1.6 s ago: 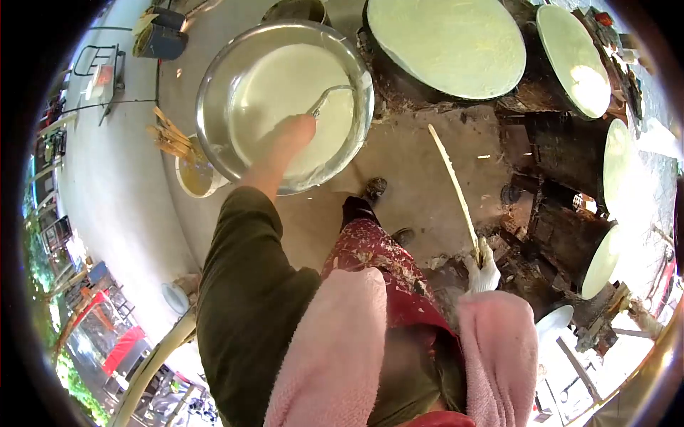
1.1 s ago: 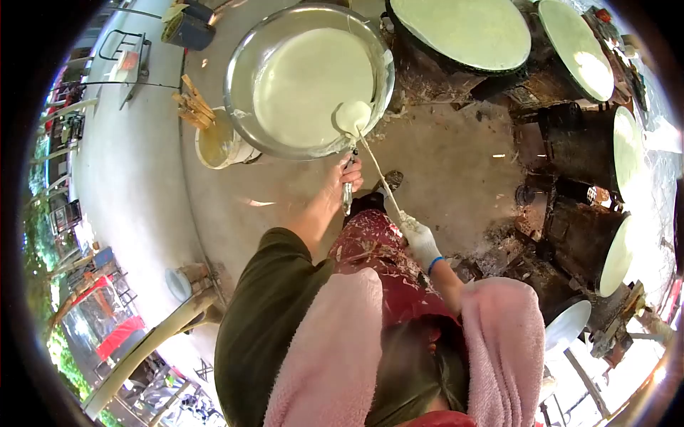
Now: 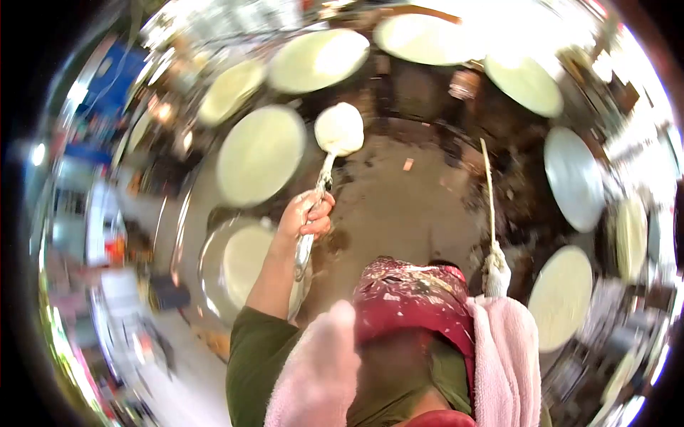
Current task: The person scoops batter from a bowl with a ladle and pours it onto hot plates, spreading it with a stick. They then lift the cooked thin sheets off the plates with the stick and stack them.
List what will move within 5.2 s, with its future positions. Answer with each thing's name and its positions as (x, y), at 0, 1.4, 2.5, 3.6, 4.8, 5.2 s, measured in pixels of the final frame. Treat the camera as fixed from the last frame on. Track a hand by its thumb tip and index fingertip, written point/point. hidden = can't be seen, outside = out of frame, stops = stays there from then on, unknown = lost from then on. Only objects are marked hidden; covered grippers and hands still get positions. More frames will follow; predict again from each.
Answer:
metal ladle: (327, 169) (596, 118) (562, 112) (559, 119) (518, 81) (526, 86)
flat wooden spreading stick: (489, 192) (595, 211) (591, 189) (577, 183) (566, 179) (571, 187)
left hand: (317, 189)/(330, 203) (585, 128)/(582, 127) (555, 124)/(552, 125) (548, 126)/(543, 122) (507, 91)/(504, 92) (518, 102)/(516, 103)
right hand: (490, 256)/(493, 244) (577, 219)/(578, 221) (590, 212)/(590, 208) (588, 213)/(585, 208) (546, 179)/(539, 180) (559, 194)/(550, 204)

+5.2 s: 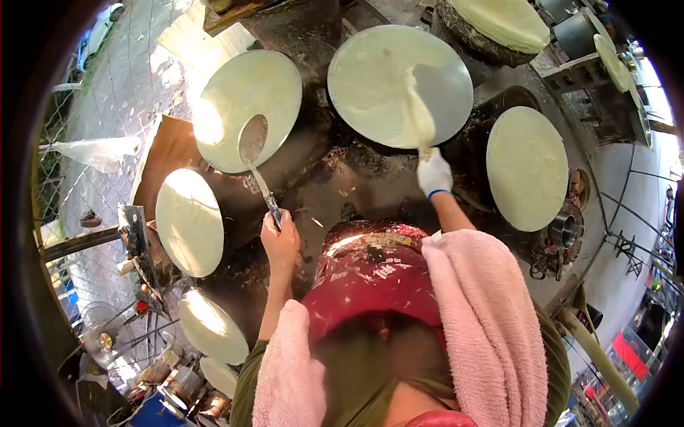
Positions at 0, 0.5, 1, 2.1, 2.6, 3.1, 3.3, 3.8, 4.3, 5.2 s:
metal ladle: (260, 179) (303, 176) (310, 181) (423, 59) (402, 97) (396, 92) (397, 85) (229, 291) (229, 382) outside
flat wooden spreading stick: (417, 109) (442, 87) (433, 53) (473, 122) (439, 101) (463, 86) (402, 120) (421, 134) (213, 287) (171, 360)
left hand: (286, 211)/(288, 215) (334, 211)/(335, 214) (340, 209)/(341, 214) (424, 72)/(421, 76) (408, 107)/(413, 110) (373, 117)/(377, 115) (374, 128)/(398, 126) (240, 305)/(249, 304) (245, 389)/(247, 385) outside
right hand: (421, 145)/(426, 155) (463, 127)/(463, 142) (467, 90)/(479, 83) (475, 158)/(471, 153) (463, 149)/(456, 146) (466, 139)/(462, 131) (450, 152)/(445, 147) (432, 180)/(430, 168) (241, 269)/(225, 264) (178, 337)/(174, 336)

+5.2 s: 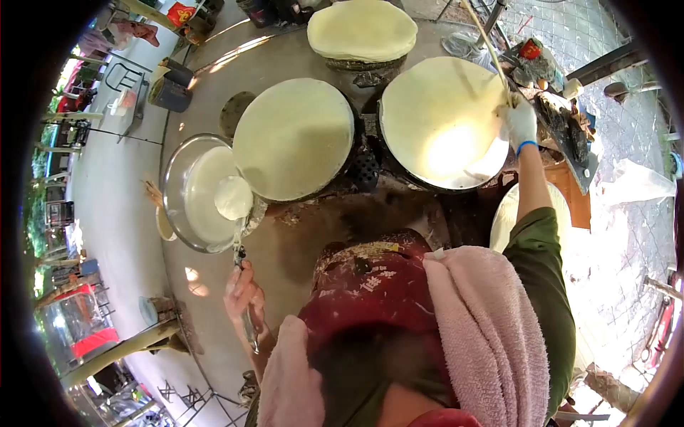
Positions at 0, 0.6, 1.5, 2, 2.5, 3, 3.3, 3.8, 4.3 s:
metal ladle: (237, 235) (194, 217) (187, 222) (229, 183) (220, 238) (133, 232) (134, 208) (369, 146) (469, 106)
flat wooden spreading stick: (488, 48) outside (268, 57) (264, 190) (248, 247) (259, 205) (334, 200) (465, 217) (490, 147)
thin round pale cooked sheet: (444, 120) outside (362, 31) stops
left hand: (233, 271)/(242, 263) (196, 246)/(200, 236) (191, 236)/(195, 243) (225, 204)/(224, 206) (221, 247)/(222, 253) (135, 238)/(137, 243) (143, 228)/(153, 235) (353, 157)/(360, 175) (473, 127)/(465, 134)
right hand: (500, 107)/(502, 97) outside (308, 75)/(308, 63) (281, 241)/(287, 219) (271, 287)/(274, 279) (282, 277)/(285, 261) (328, 271)/(339, 258) (438, 279)/(449, 269) (484, 192)/(495, 181)

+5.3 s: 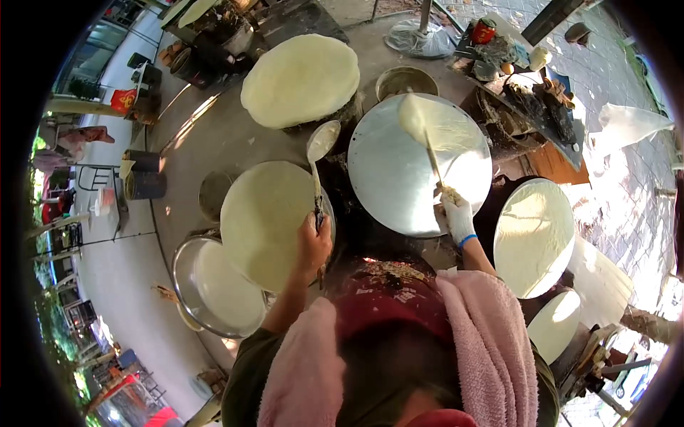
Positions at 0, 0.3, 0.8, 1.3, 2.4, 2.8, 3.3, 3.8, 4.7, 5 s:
metal ladle: (316, 179) (322, 194) (325, 220) (336, 170) (287, 239) (301, 251) (350, 261) (357, 252) (444, 151) (427, 191)
flat wooden spreading stick: (431, 155) (433, 141) (420, 161) (426, 157) (404, 184) (412, 192) (456, 180) (452, 133) (475, 191) (458, 224)
left hand: (325, 217)/(323, 226) (335, 232)/(331, 240) (339, 252)/(339, 258) (343, 206)/(335, 206) (295, 277)/(295, 279) (315, 288)/(315, 288) (366, 294)/(366, 298) (376, 292)/(376, 294) (442, 172)/(437, 179) (431, 202)/(428, 208)
right hand: (447, 198)/(444, 192) (463, 193)/(458, 191) (463, 185)/(459, 183) (475, 173)/(467, 166) (397, 228)/(396, 230) (422, 245)/(428, 247) (473, 231)/(474, 234) (484, 177)/(491, 172) (492, 239)/(486, 236) (460, 255)/(459, 244)

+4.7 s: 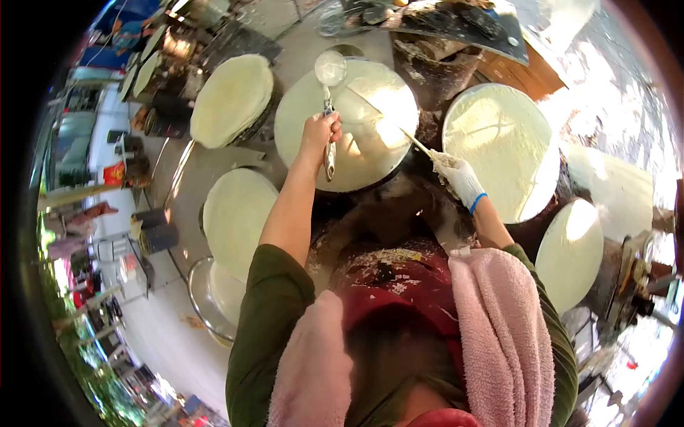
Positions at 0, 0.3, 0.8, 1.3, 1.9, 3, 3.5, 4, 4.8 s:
metal ladle: (327, 98) (329, 140) (301, 160) (239, 269) (200, 354) (189, 310) (182, 270) (228, 212) (200, 286)
flat wooden spreading stick: (391, 122) (381, 159) (401, 122) (363, 171) (190, 276) (173, 18) (248, 43) (239, 149) (237, 218)
thin round pale cooked sheet: (239, 221) (239, 221) (239, 221) (239, 221) (239, 221) (211, 88) (235, 98) (241, 99) (241, 99)
left hand: (335, 117)/(335, 125) (339, 149)/(338, 155) (289, 191)/(293, 196) (249, 284)/(258, 287) (208, 366)/(212, 362) (197, 330)/(202, 324) (188, 292)/(194, 287) (240, 229)/(241, 229) (213, 303)/(215, 305)
right hand: (432, 162)/(427, 163) (397, 190)/(395, 180) (412, 171)/(408, 161) (416, 191)/(411, 178) (223, 287)/(217, 268) (199, 61)/(202, 58) (256, 79)/(260, 71) (269, 173)/(268, 155) (258, 243)/(264, 237)

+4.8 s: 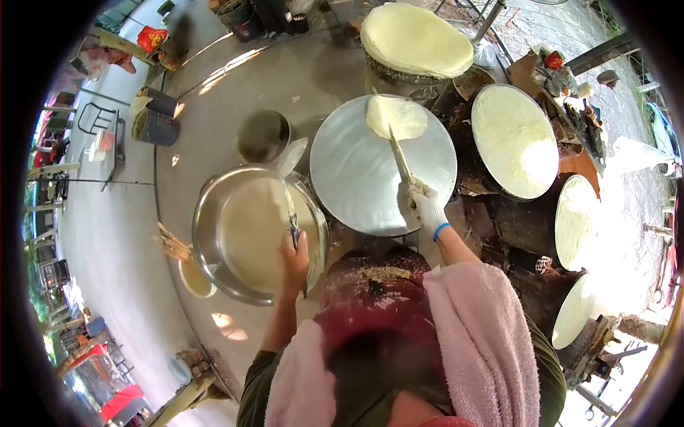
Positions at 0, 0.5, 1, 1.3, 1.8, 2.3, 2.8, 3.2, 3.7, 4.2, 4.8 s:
metal ladle: (289, 197) (294, 218) (304, 242) (302, 247) (320, 206) (364, 248) (257, 292) (287, 300) (335, 299) (343, 291) (342, 287)
flat wooden spreading stick: (397, 147) (389, 138) (381, 137) (375, 128) (363, 158) (394, 184) (399, 188) (413, 178) (419, 208) (422, 185) (436, 121)
left hand: (300, 233)/(299, 236) (312, 248)/(311, 253) (329, 264)/(330, 270) (322, 267)/(323, 272) (326, 238)/(317, 241) (356, 284)/(350, 281) (280, 314)/(283, 316) (312, 316)/(315, 321) (359, 314)/(363, 319) (369, 307)/(372, 314) (371, 305)/(374, 309)
right hand: (414, 188)/(414, 185) (436, 168)/(428, 164) (428, 162)/(422, 158) (430, 158)/(422, 152) (426, 162)/(418, 159) (423, 237)/(415, 239) (396, 236)/(393, 239) (427, 225)/(429, 229) (451, 227)/(451, 226) (465, 202)/(464, 190) (464, 177)/(460, 165)

